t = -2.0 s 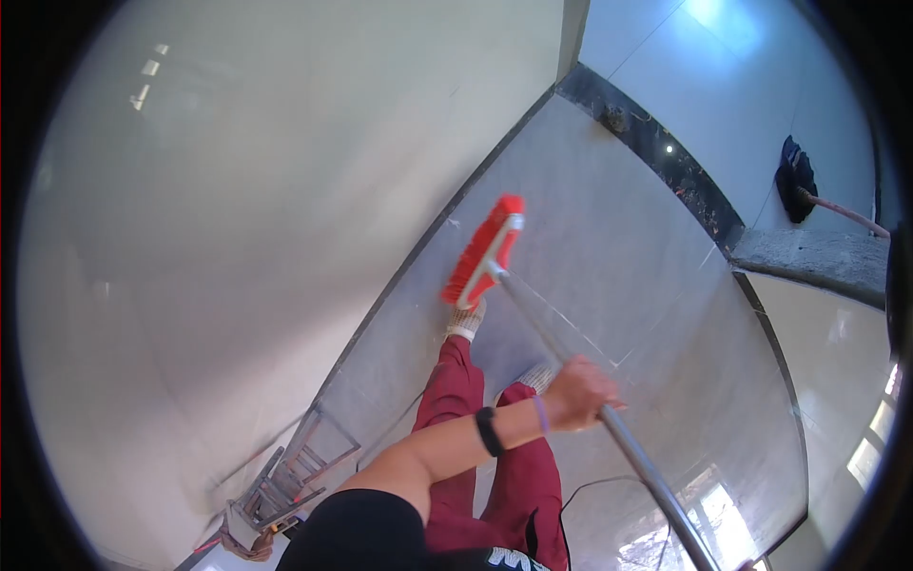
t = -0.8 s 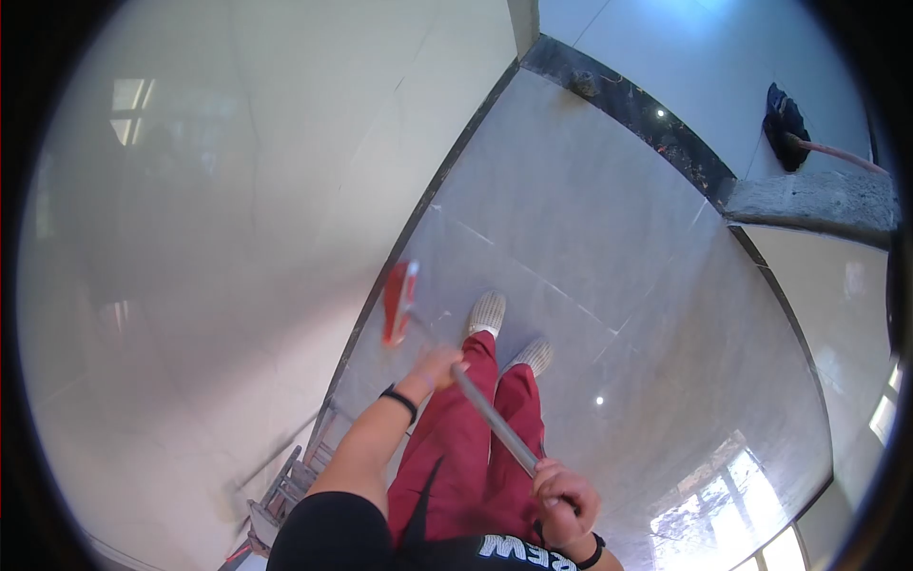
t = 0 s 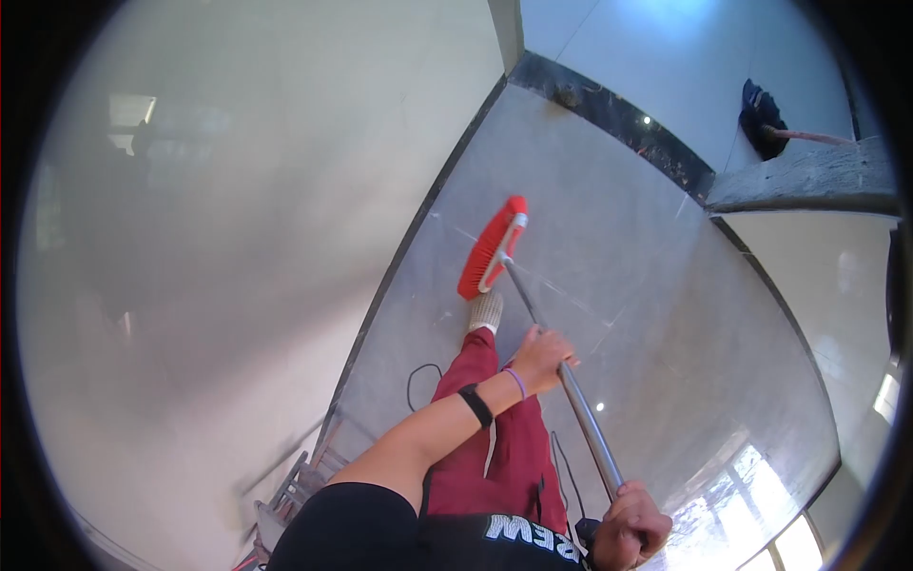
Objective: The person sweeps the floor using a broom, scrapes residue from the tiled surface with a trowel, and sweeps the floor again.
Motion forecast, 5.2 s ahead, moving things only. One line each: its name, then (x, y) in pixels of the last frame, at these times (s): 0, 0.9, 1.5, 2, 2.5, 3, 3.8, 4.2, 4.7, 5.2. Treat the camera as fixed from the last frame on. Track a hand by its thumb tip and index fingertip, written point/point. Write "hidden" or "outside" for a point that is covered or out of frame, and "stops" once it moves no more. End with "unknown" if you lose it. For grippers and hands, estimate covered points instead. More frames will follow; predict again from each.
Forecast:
red broom with metal handle: (535, 314) (612, 224) (705, 128) (801, 157) (820, 338) (794, 297) (838, 458) (840, 402) (856, 463) (859, 398)
left hand: (571, 363)/(561, 361) (643, 321)/(627, 314) (687, 239)/(694, 231) (757, 253)/(764, 252) (764, 381)/(771, 381) (729, 342)/(724, 330) (785, 483)/(789, 472) (789, 424)/(792, 418) (821, 486)/(825, 476) (820, 413)/(820, 405)
right hand: (618, 521)/(630, 519) (734, 495)/(746, 485) (800, 170)/(806, 179) (885, 281)/(886, 286) (850, 415)/(849, 419) (812, 424)/(813, 426) unknown

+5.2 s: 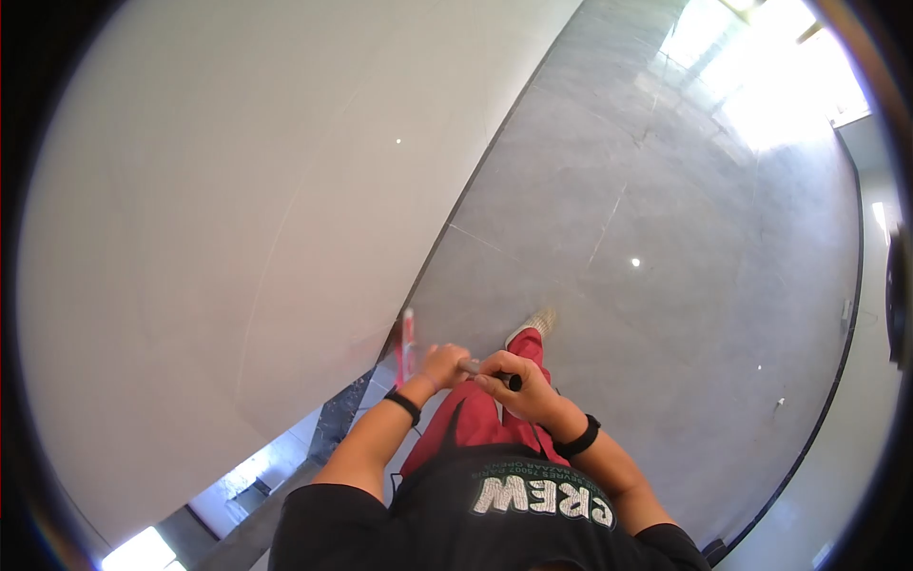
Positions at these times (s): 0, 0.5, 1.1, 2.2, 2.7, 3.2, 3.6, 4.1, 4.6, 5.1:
red broom with metal handle: (417, 355) (622, 183) (563, 140) (707, 157) (744, 312) (582, 463) (705, 372) (735, 344) (754, 234) (774, 339)
left hand: (474, 370)/(465, 368) (637, 237)/(626, 235) (588, 200)/(575, 203) (691, 216)/(681, 210) (754, 374)/(757, 355) (632, 458)/(628, 451) (722, 410)/(726, 389) (777, 334)/(774, 311) (770, 253)/(777, 225) (805, 338)/(811, 303)
right hand: (486, 385)/(487, 380) (642, 264)/(651, 258) (636, 159)/(640, 154) (736, 175)/(744, 172) (719, 374)/(694, 361) (550, 417)/(547, 422) (663, 332)/(660, 337) (687, 325)/(682, 324) (710, 222)/(708, 226) (729, 332)/(725, 335)

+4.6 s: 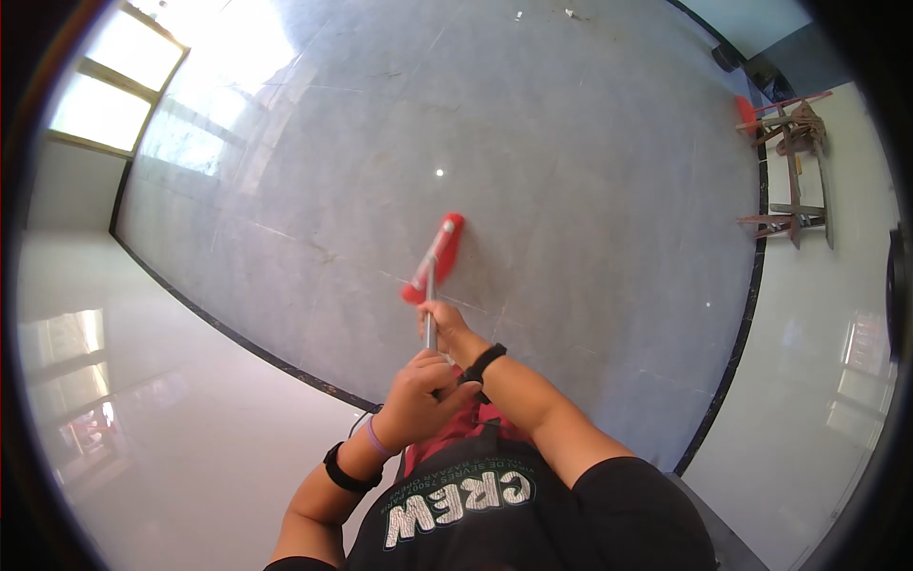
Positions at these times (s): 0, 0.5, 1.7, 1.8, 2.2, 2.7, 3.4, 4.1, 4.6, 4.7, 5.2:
red broom with metal handle: (431, 293) (564, 278) (671, 151) (690, 168) (656, 159) (579, 33) (578, 30) (665, 39) outside outside outside
left hand: (474, 391)/(441, 395) (583, 393)/(540, 386) (716, 179)/(698, 163) (708, 171)/(691, 162) (649, 129)/(637, 131) (622, 28)/(603, 14) (612, 20)/(605, 18) (671, 11)/(665, 14) outside outside outside
right hand: (422, 307)/(427, 311) (546, 294)/(550, 301) (633, 177)/(635, 191) (649, 186)/(651, 198) (613, 179)/(615, 182) (549, 69)/(553, 75) (548, 61)/(553, 64) (641, 65)/(644, 69) outside outside (741, 74)/(743, 80)

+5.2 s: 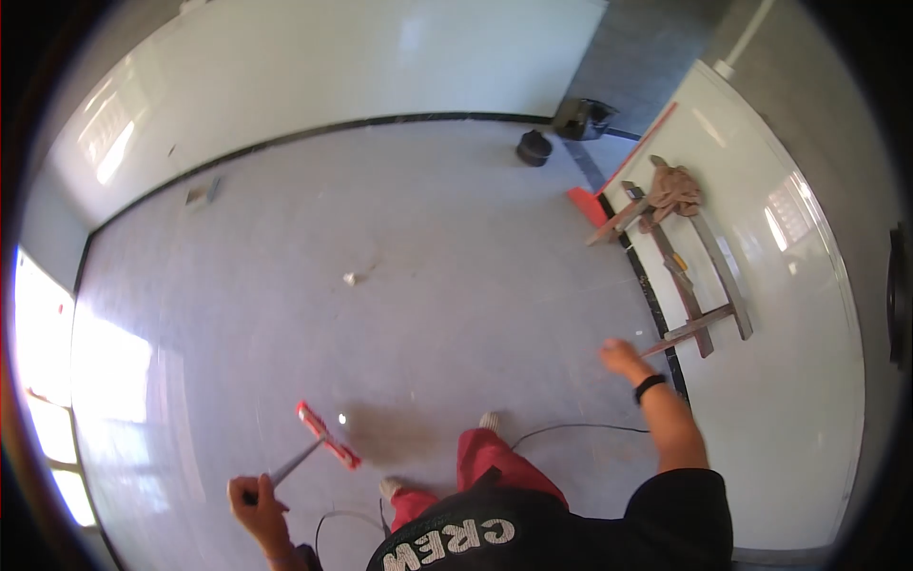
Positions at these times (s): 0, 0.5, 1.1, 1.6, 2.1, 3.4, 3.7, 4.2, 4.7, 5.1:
red broom with metal handle: (301, 457) (511, 338) (578, 226) (548, 255) (560, 248) (450, 398) (435, 443) (441, 470) stops
metal trowel with yellow handle: (678, 268) (678, 268) (678, 268) (683, 260) (675, 269) (468, 295) (441, 307) (434, 316) (428, 314) (421, 320)
left hand: (263, 477)/(259, 491) (466, 284)/(460, 294) (544, 172)/(541, 173) (526, 191)/(515, 198) (574, 212)/(561, 218) (487, 455)/(497, 447) (473, 499)/(472, 491) (454, 519)/(456, 515) (454, 515)/(456, 511) (459, 511)/(459, 509)
right hand: (597, 355)/(601, 353) (765, 254)/(765, 240) (724, 266)/(722, 269) (689, 256)/(682, 258) (668, 269)/(673, 267) (469, 295)/(465, 291) (446, 306)/(441, 301) (449, 311)/(440, 305) (435, 311)/(427, 305) (429, 316)/(423, 311)

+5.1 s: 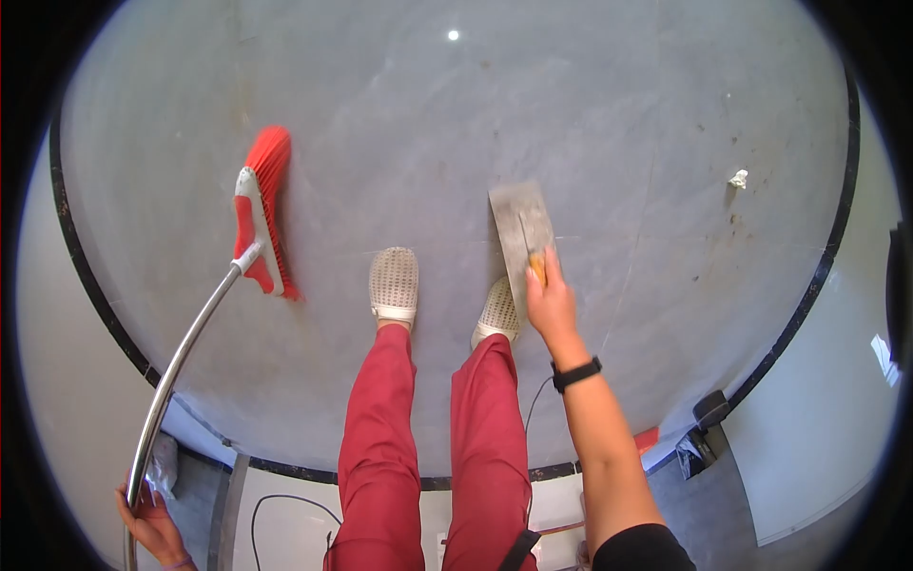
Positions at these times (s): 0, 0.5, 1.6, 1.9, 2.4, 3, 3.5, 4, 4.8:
red broom with metal handle: (193, 334) (192, 339) (198, 341) (196, 346) (202, 340) (197, 349) (199, 351) (196, 354) (195, 367)
metal trowel with yellow handle: (526, 250) (521, 225) (501, 165) (525, 170) (516, 160) (467, 243) (444, 192) (446, 234) (344, 210)
left hand: (118, 492)/(121, 480) (123, 498)/(125, 483) (143, 510)/(145, 490) (148, 512)/(151, 494) (155, 515)/(158, 498) (154, 519)/(156, 501) (159, 523)/(160, 504) (163, 525)/(165, 507) (170, 525)/(170, 509)
right hand: (533, 275)/(551, 251) (530, 246)/(548, 221) (511, 164)/(522, 148) (535, 159)/(545, 143) (527, 153)/(535, 130) (475, 272)/(490, 238) (453, 211)/(470, 174) (457, 273)/(457, 234) (361, 234)/(354, 202)

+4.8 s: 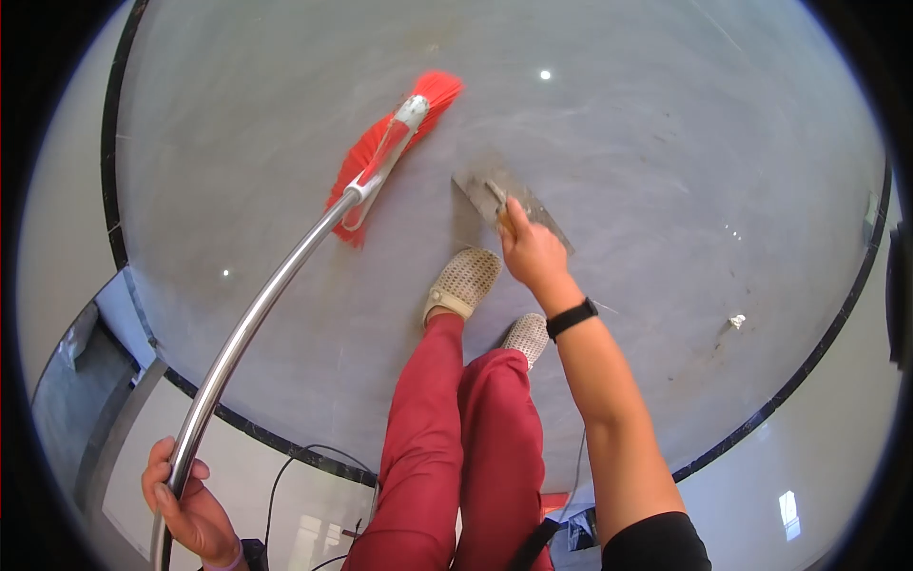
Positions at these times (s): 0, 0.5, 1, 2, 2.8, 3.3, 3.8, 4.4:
metal trowel with yellow handle: (509, 210) (501, 248) (499, 270) (510, 215) (535, 106) (509, 85) (520, 92) (609, 168)
left hand: (156, 489)/(163, 464) (156, 485)/(162, 463) (145, 474)/(153, 457) (142, 460)/(152, 442) (141, 457)/(155, 443) (148, 463)/(164, 447) (149, 467)/(171, 451) (143, 464)/(171, 452)
right hand: (508, 237)/(514, 206) (492, 279)/(498, 245) (487, 300)/(498, 268) (511, 229)/(532, 206) (544, 91)/(556, 90) (514, 74)/(528, 65) (527, 85)/(542, 76) (628, 160)/(632, 152)

